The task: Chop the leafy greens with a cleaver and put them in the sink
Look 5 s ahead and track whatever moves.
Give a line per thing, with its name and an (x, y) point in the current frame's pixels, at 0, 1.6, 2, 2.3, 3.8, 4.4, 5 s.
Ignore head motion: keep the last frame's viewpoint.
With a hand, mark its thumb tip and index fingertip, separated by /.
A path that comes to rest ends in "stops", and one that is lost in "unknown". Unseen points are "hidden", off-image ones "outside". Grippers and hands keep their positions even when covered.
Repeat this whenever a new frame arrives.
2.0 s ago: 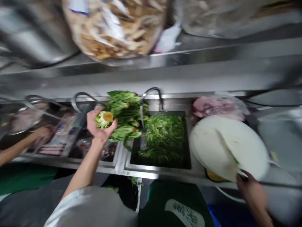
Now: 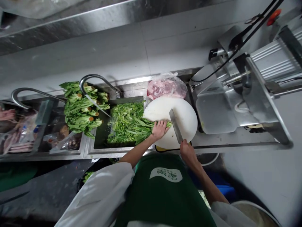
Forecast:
steel cleaver: (176, 127) hidden (181, 117) (180, 123) (175, 133) (170, 132) (169, 131)
bunch of leafy greens: (147, 129) (147, 128) (152, 125) (157, 113) (154, 116) stops
left hand: (168, 128)/(166, 121) (67, 184)/(69, 184) (159, 132)/(163, 126) (155, 125)/(164, 123) (162, 133)/(163, 131) stops

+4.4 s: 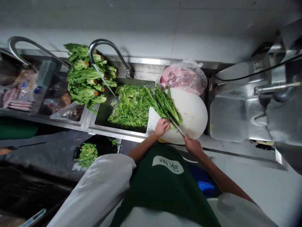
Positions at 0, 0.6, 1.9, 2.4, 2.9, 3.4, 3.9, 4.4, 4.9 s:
steel cleaver: (176, 127) (175, 126) (175, 129) (181, 130) (195, 127) (193, 128) (190, 126) stops
left hand: (170, 124)/(171, 124) (170, 124)/(171, 124) (168, 124)/(169, 124) (166, 123)/(167, 122) (181, 114)/(181, 112) (183, 118)/(182, 119) stops
right hand: (187, 142)/(187, 141) (185, 140)/(186, 142) (182, 141)/(184, 143) (190, 144)/(191, 145) (200, 143)/(202, 145) (203, 144)/(202, 142) (198, 140)/(199, 141) (196, 139)/(197, 140) (194, 138)/(196, 139)

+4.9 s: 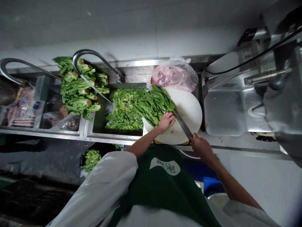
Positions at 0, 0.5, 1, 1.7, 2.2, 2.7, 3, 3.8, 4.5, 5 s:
steel cleaver: (183, 124) (188, 122) (200, 120) (179, 116) (179, 109) (163, 113) (161, 112) (162, 114) (148, 116) (156, 117)
bunch of leafy greens: (157, 106) (162, 106) (167, 106) (159, 118) (158, 118) (161, 118) (158, 119) (166, 117) (161, 121) (161, 121)
left hand: (175, 119)/(175, 118) (167, 123)/(168, 118) (165, 119)/(176, 106) (164, 126)/(163, 109) (156, 127)/(154, 108) (154, 126)/(153, 111) (148, 128)/(146, 110) (156, 126)/(152, 112) (149, 126)/(150, 124) (107, 142)/(108, 143)
right hand: (189, 136)/(191, 138) (194, 137)/(196, 138) (201, 135)/(202, 136) (183, 134)/(184, 134) (178, 128)/(180, 127) (166, 128)/(167, 127) (162, 130)/(164, 130) (167, 129)/(169, 129) (153, 131)/(156, 130) (158, 129)/(163, 130)

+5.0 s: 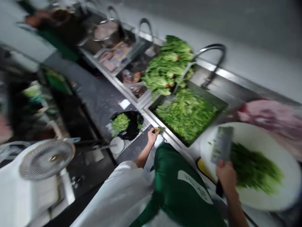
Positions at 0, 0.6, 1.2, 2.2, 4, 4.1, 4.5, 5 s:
steel cleaver: (223, 147) (250, 166) (266, 220) hidden hidden hidden hidden hidden
bunch of leafy greens: (255, 169) (255, 169) (255, 169) (207, 135) hidden hidden hidden hidden
large bunch of leafy greens: hidden hidden hidden hidden (174, 49) (174, 49) (176, 50) (169, 36)
left hand: (159, 129)/(158, 130) (151, 111)/(152, 111) (227, 139)/(235, 132) (205, 129)/(204, 118) (185, 65)/(193, 53) (185, 67)/(194, 56) (183, 63)/(192, 59) (172, 44)/(178, 34)
right hand: (219, 161)/(220, 164) (239, 178)/(239, 183) (254, 225)/outside unknown

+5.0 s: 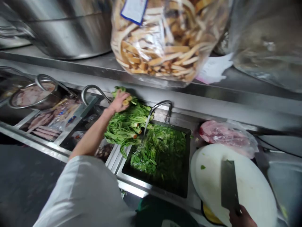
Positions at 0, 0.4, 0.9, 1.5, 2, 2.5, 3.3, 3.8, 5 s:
steel cleaver: hidden (234, 186) (258, 196) (255, 202) (257, 201) (260, 197) (260, 187) (253, 186) (260, 195)
large bunch of leafy greens: (123, 99) (81, 117) (220, 181) (220, 178) (226, 176) (222, 174) (226, 174) (224, 173) (225, 179)
left hand: (129, 106)/(131, 97) (96, 153)/(100, 131) (237, 201)/(246, 188) (233, 176)/(233, 167) (242, 201)/(244, 177) (229, 208)/(242, 186) (238, 172)/(234, 156) (242, 173)/(231, 159) (243, 202)/(236, 171)

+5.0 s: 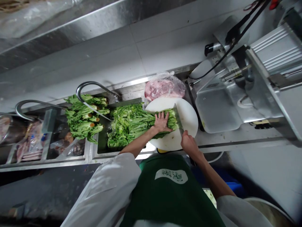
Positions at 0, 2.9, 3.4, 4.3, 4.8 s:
steel cleaver: (179, 120) hidden (171, 122) (165, 124) (173, 132)
large bunch of leafy greens: (154, 122) (152, 114) stops
left hand: (173, 130)/(168, 112) (153, 125)/(157, 123) (162, 129)/(162, 128) (162, 134)/(162, 133) (163, 133)/(163, 132)

